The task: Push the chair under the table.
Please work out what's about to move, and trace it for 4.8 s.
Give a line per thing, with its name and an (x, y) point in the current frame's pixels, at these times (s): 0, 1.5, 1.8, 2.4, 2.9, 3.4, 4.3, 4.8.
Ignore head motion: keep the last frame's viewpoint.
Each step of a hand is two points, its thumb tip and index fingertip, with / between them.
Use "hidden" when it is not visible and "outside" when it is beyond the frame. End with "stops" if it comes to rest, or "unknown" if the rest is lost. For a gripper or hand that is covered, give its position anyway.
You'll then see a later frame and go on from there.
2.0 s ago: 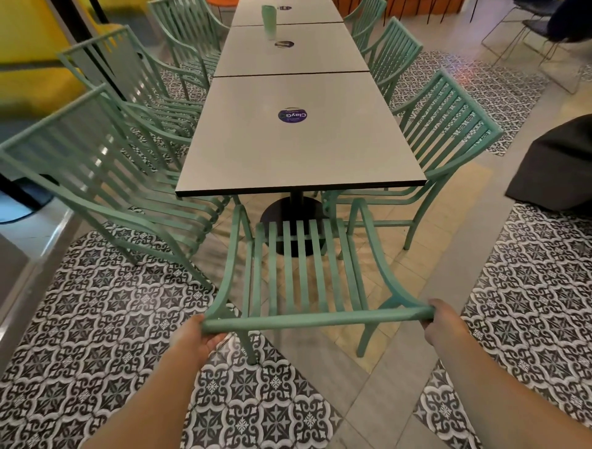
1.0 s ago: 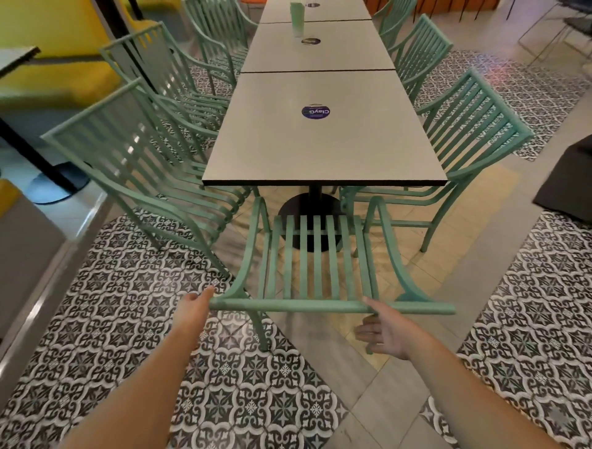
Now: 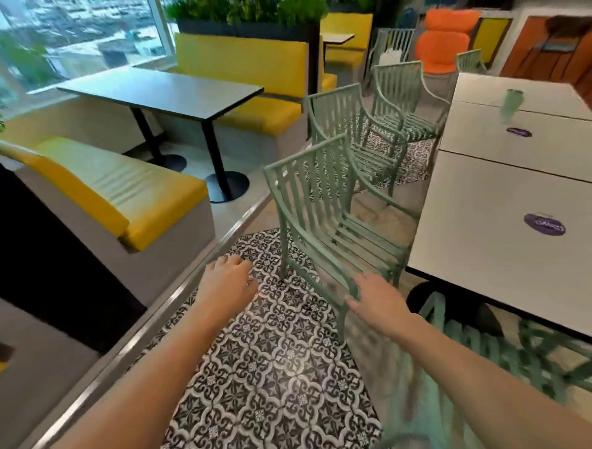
green slatted armchair: (342, 227) (346, 222) (344, 232) (342, 238) (330, 236) (336, 230) (345, 235) (364, 237)
left hand: (256, 278)/(251, 268) (260, 126)/(267, 125) (289, 122)/(299, 123) (310, 155)/(318, 158) (291, 157)/(302, 160) (298, 143)/(305, 155) (325, 138)/(323, 139) (344, 138)/(343, 140)
right hand: (346, 291)/(350, 284) (293, 150)/(312, 149) (299, 156)/(312, 151) (296, 161)/(312, 155) (282, 163)/(297, 154) (290, 156)/(304, 164) (287, 189)/(287, 190) (309, 185)/(309, 185)

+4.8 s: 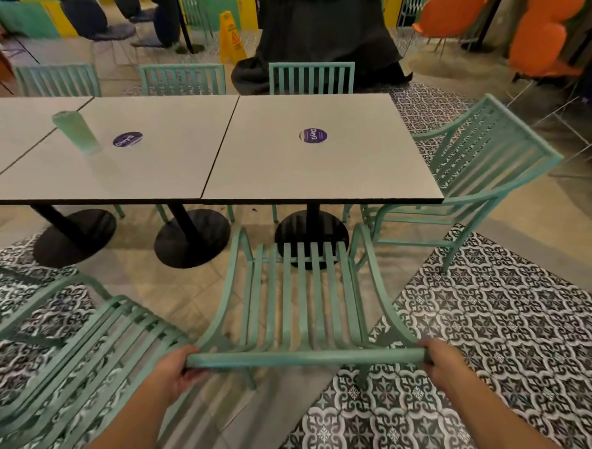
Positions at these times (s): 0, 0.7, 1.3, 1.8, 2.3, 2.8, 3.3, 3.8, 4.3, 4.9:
green slatted armchair: (303, 305) (295, 280) (292, 270) (292, 267) (292, 266) (208, 297) stops
green slatted armchair: (83, 370) (83, 370) (83, 370) (83, 370) (83, 370) (83, 370) (83, 370) (83, 370) outside outside
left hand: (197, 351)/(200, 353) (200, 316)/(199, 320) (202, 300)/(200, 305) (201, 295)/(199, 301) (205, 300)/(203, 304) (185, 291)/(178, 302) outside outside outside outside
right hand: (414, 345)/(416, 344) (398, 314)/(399, 315) (392, 301)/(391, 302) (388, 298)/(390, 298) (393, 297)/(394, 299) (357, 254)/(372, 254) (67, 328)/(83, 309) outside outside outside

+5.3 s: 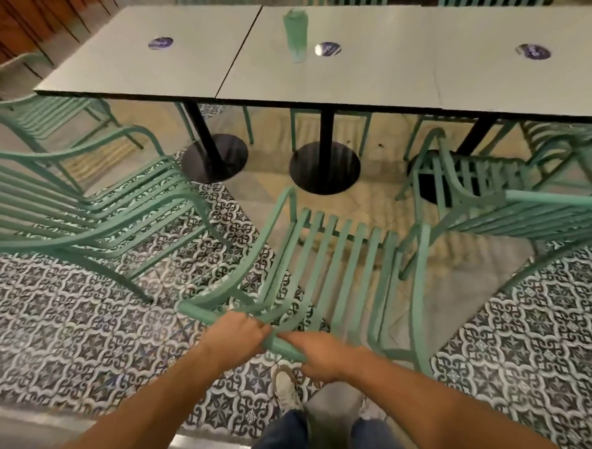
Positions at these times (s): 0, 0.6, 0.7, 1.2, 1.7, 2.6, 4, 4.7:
green slatted armchair: (324, 282) (344, 277) (342, 277) (337, 278) (300, 269) (288, 267) (290, 210) (305, 187)
left hand: (258, 335)/(261, 328) (291, 325)/(285, 326) (251, 300)/(245, 306) (224, 316)/(220, 322) (180, 307)/(179, 314) (172, 294)/(180, 302) (209, 234)/(216, 241) (235, 208)/(223, 199)
right hand: (298, 362)/(273, 336) (328, 336)/(322, 304) (364, 295)/(371, 276) (441, 366)/(443, 367) (391, 334)/(391, 334) (395, 317)/(384, 321) (390, 250)/(389, 250) (394, 211)/(417, 213)

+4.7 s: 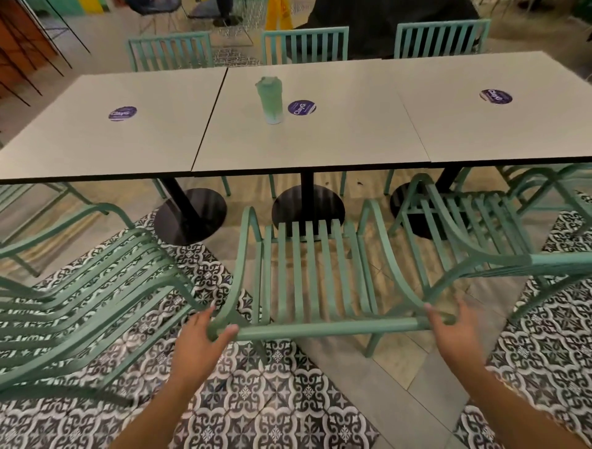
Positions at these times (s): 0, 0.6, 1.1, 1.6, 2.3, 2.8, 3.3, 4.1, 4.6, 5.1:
green slatted armchair: (314, 280) (312, 274) (322, 251) (329, 234) (326, 228) (276, 233) stops
green slatted armchair: (92, 296) (92, 296) (92, 296) (92, 296) (92, 296) (92, 296) (92, 296) (92, 296) (92, 296) (114, 295)
left hand: (237, 324)/(218, 307) (264, 330)/(260, 319) (266, 293)/(262, 288) (281, 262)/(276, 259) (286, 250)/(281, 248) (274, 231)/(265, 224) (72, 286)/(55, 283) outside outside outside
right hand: (425, 303)/(446, 296) (418, 313)/(416, 305) (406, 283)/(409, 273) (411, 252)/(414, 244) (412, 242)/(416, 235) (369, 229)/(374, 216) (157, 265)/(158, 242) outside outside outside

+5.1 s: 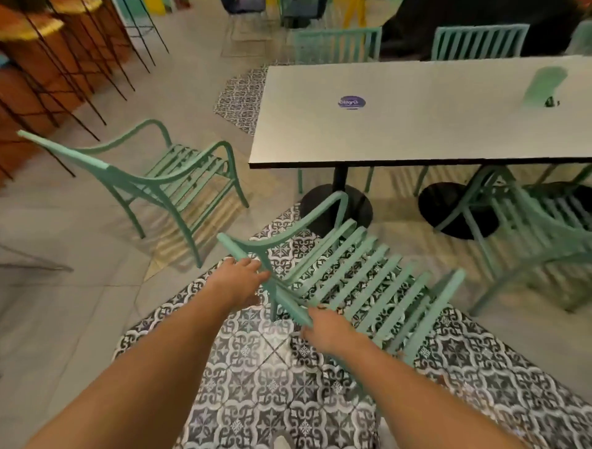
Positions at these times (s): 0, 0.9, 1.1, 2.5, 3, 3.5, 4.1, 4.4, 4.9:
green slatted armchair: (352, 287) (358, 296) (368, 299) (380, 293) (371, 270) (368, 253) (367, 245) stops
left hand: (259, 298)/(271, 269) (336, 346)/(320, 331) (370, 365)/(348, 346) (334, 331)/(334, 338) (322, 279)/(324, 285) (322, 249)/(323, 257) (331, 241)/(329, 251) stops
right hand: (302, 327)/(304, 317) (368, 371)/(357, 357) (411, 381)/(398, 368) (568, 357)/(577, 363) (532, 304)/(522, 307) (513, 264)/(509, 264) (519, 242)/(524, 242) (519, 245)/(520, 244) (523, 242)/(532, 250)

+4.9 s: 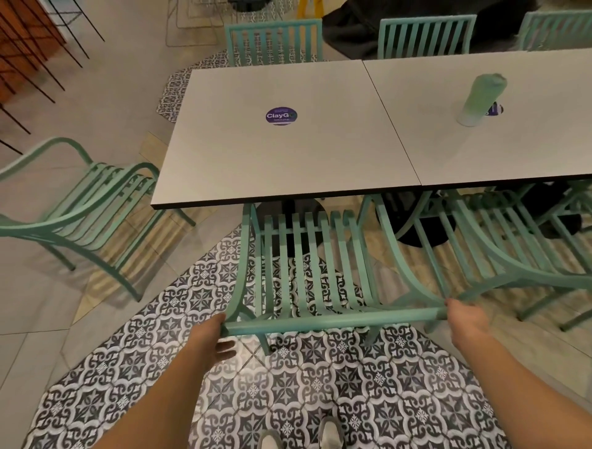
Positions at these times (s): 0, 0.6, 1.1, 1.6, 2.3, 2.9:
left hand: (226, 315)/(231, 328) (127, 270)/(124, 264) outside outside outside outside
right hand: (449, 300)/(461, 305) (237, 235)/(243, 215) (3, 256)/(22, 234) outside outside outside

